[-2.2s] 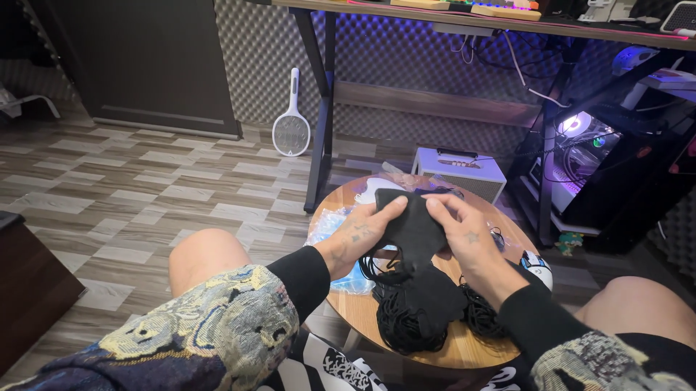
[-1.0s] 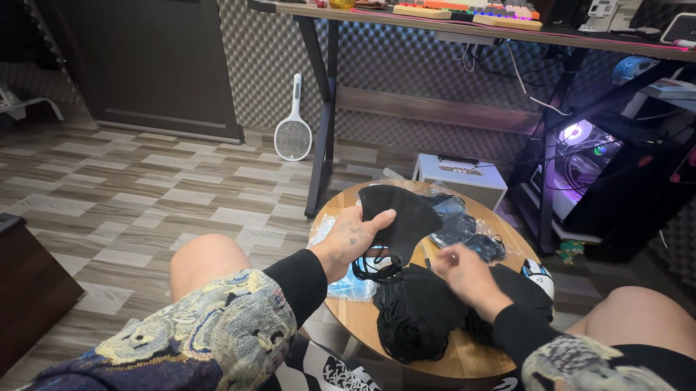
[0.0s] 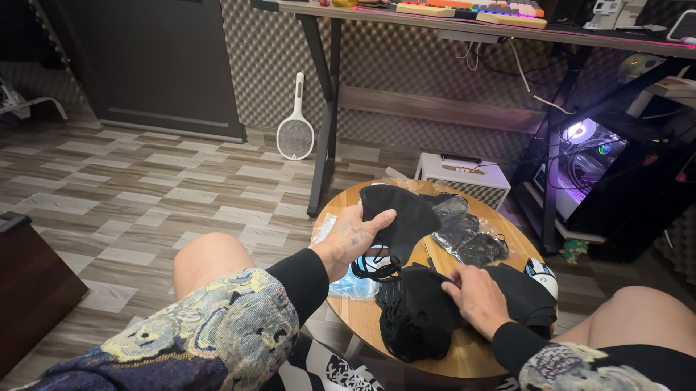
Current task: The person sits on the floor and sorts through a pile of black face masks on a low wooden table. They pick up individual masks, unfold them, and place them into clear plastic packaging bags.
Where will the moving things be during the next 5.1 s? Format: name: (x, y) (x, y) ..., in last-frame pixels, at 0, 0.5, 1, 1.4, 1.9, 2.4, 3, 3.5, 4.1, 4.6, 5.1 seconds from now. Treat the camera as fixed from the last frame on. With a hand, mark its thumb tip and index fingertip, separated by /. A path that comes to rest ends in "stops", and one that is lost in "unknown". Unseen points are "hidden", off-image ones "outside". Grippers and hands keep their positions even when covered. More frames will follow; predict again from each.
stack of black face masks: (399, 216) (386, 219) (387, 225) (404, 230) (420, 229) (418, 233) (417, 224) (405, 223) (390, 217) (389, 219) (384, 225)
black face mask: (428, 301) (445, 284) (418, 233) (419, 234) hidden hidden hidden hidden hidden hidden hidden
black face mask: hidden hidden (430, 305) (430, 305) (430, 305) (430, 305) (430, 305) (430, 305) (430, 305) (427, 305) (442, 288)
left hand: (392, 211)/(394, 214) (385, 211)/(381, 213) (399, 217)/(398, 228) (421, 217)/(414, 234) (422, 209)/(422, 222) (403, 181)/(413, 184) (417, 217)/(406, 215) (407, 216)/(400, 217) (381, 211)/(385, 209) (380, 213)/(385, 211) (383, 216)/(376, 216)
right hand: (446, 285)/(457, 289) (461, 260)/(457, 254) (432, 219)/(429, 215) (428, 218)/(432, 211) (438, 207)/(431, 205) (433, 216)/(425, 210) (439, 209)/(435, 219) (437, 218)/(434, 230) (442, 307)/(448, 291) (443, 288)/(454, 292) (452, 250)/(442, 261)

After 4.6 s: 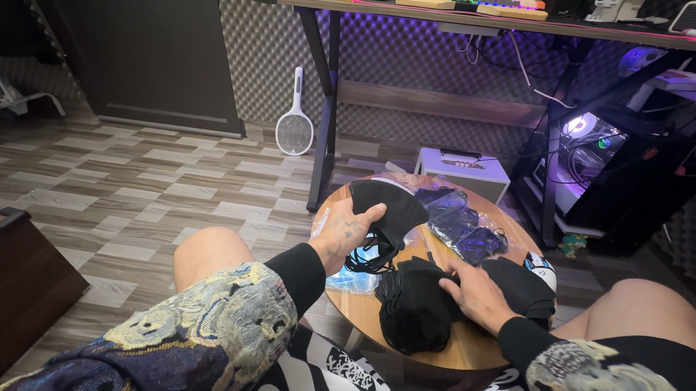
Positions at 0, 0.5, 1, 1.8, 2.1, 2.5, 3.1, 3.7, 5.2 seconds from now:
stack of black face masks: (389, 212) (385, 218) (399, 224) (438, 224) (430, 232) (430, 236) (497, 234) (556, 257) (522, 262)
black face mask: (427, 296) (443, 277) (416, 227) hidden hidden hidden hidden hidden hidden
left hand: (381, 206)/(385, 204) (384, 209)/(376, 210) (415, 219)/(407, 227) (426, 178)/(425, 189) (412, 182)/(421, 183) (433, 210)/(431, 195) (405, 212)/(400, 209) (317, 235)/(288, 229) (400, 165)/(389, 175)
right hand: (443, 281)/(454, 285) (453, 243)/(443, 254) (424, 214)/(432, 212) (464, 204)/(454, 195) (452, 213)/(445, 206) (453, 209)/(444, 207) (503, 225)/(496, 234) (562, 240)/(551, 247) (537, 241)/(502, 238)

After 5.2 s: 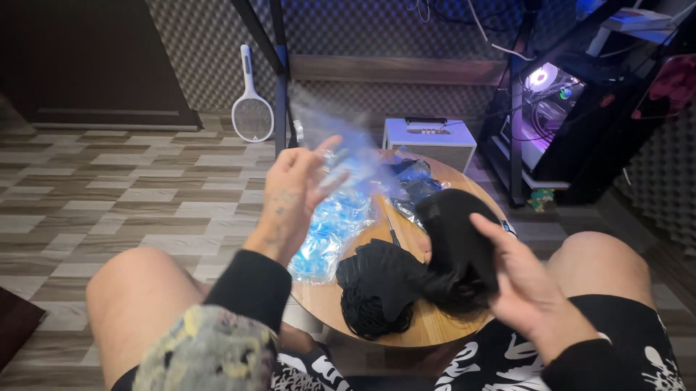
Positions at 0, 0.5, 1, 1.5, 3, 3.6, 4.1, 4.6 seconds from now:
stack of black face masks: (461, 241) (431, 286) (436, 295) (400, 236) (393, 240) (389, 238) (365, 210) (427, 268)
clear plastic bag: (346, 157) (380, 251) (356, 295) (361, 308) (374, 238) (396, 241) (364, 195) (427, 264)
left hand: (321, 154)/(310, 167) (355, 237)/(350, 208) (338, 264)/(333, 235) (352, 279)/(346, 241) (375, 201)/(345, 184) (419, 223)/(398, 211) (346, 176)/(311, 169) (391, 262)/(396, 232)
right hand: (471, 219)/(442, 219) (432, 271)/(423, 273) (434, 288)/(428, 285) (383, 233)/(381, 220) (406, 255)/(401, 253) (407, 236)/(400, 231) (470, 255)/(447, 253) (478, 230)/(482, 225)

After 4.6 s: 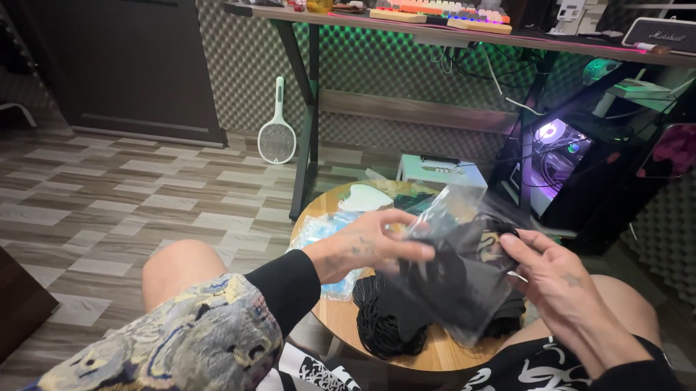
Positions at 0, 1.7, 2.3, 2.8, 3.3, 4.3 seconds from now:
left hand: (432, 253)/(431, 231) (378, 236)/(370, 237) (371, 241)/(367, 242) (379, 246)/(371, 246) (377, 245)/(370, 244) (374, 251)/(382, 253)
right hand: (504, 237)/(507, 234) outside outside (683, 354)/(668, 351) unknown

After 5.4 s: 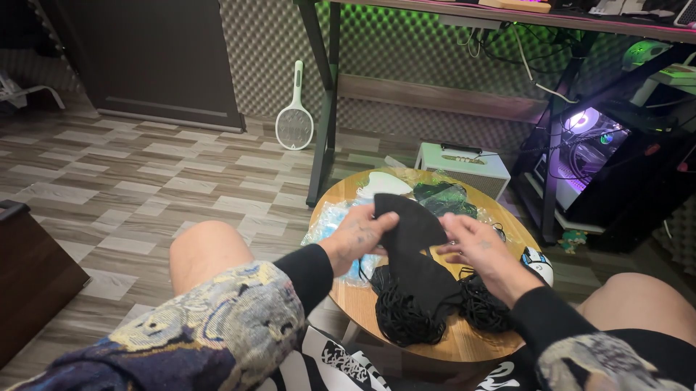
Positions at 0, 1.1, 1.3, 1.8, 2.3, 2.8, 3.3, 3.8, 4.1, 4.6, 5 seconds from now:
black face mask: (410, 226) (391, 217) (388, 218) (377, 217) (384, 227) (410, 229) (418, 225) (420, 230) (414, 226) (394, 209) (396, 208)
black face mask: (423, 288) (423, 288) (424, 284) (433, 281) (412, 240) (424, 231) (424, 227) hidden hidden hidden hidden
left hand: (400, 212)/(399, 217) (376, 203)/(387, 205) (375, 206)/(386, 209) (364, 206)/(372, 208) (389, 217)/(387, 222) (414, 187)/(418, 215) (413, 198)/(415, 199) (413, 186)/(414, 191) (416, 214)/(416, 224) (380, 193)/(392, 198) (380, 195)/(391, 197)
right hand: (442, 220)/(434, 224) (444, 279)/(454, 275) (445, 276)/(453, 279) (452, 264)/(448, 270) (438, 235)/(432, 231) (441, 229)/(444, 224) (450, 217)/(436, 214) (445, 218)/(433, 214) (432, 216)/(426, 213) (435, 285)/(443, 274) (440, 291)/(451, 276)

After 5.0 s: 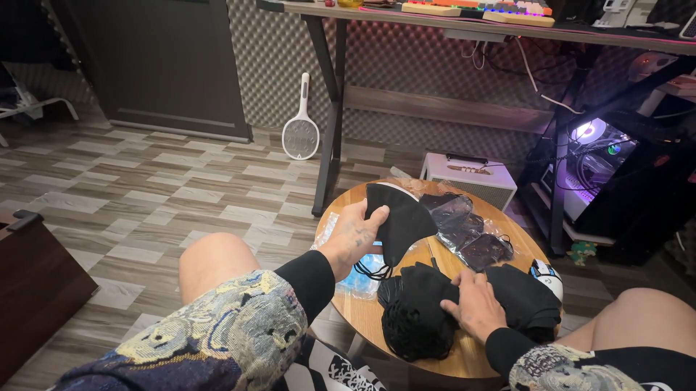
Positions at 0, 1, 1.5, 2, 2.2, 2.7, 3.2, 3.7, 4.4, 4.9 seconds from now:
black face mask: (400, 219) (384, 220) (402, 229) (420, 236) (430, 236) (433, 237) (414, 231) (397, 219) (394, 220) (382, 220)
black face mask: (427, 299) (428, 297) (425, 236) (427, 237) hidden hidden hidden hidden hidden hidden
black face mask: hidden hidden (432, 303) (432, 303) (432, 303) (432, 303) (432, 303) (432, 303) (427, 293) (452, 280)
left hand: (385, 206)/(396, 208) (372, 207)/(379, 212) (416, 216)/(415, 234) (419, 212)/(425, 228) (424, 209)/(428, 223) (411, 185)/(421, 192) (421, 222)/(412, 225) (390, 206)/(395, 211) (387, 206)/(393, 213) (384, 207)/(378, 209)
right hand: (446, 303)/(456, 288) (447, 282)/(445, 292) (444, 242)/(449, 229) (446, 231)/(446, 228) (457, 219)/(444, 224) (457, 221)/(441, 215) (444, 224)/(435, 217) (435, 296)/(441, 284) (452, 293)/(462, 298) (471, 268)/(465, 268)

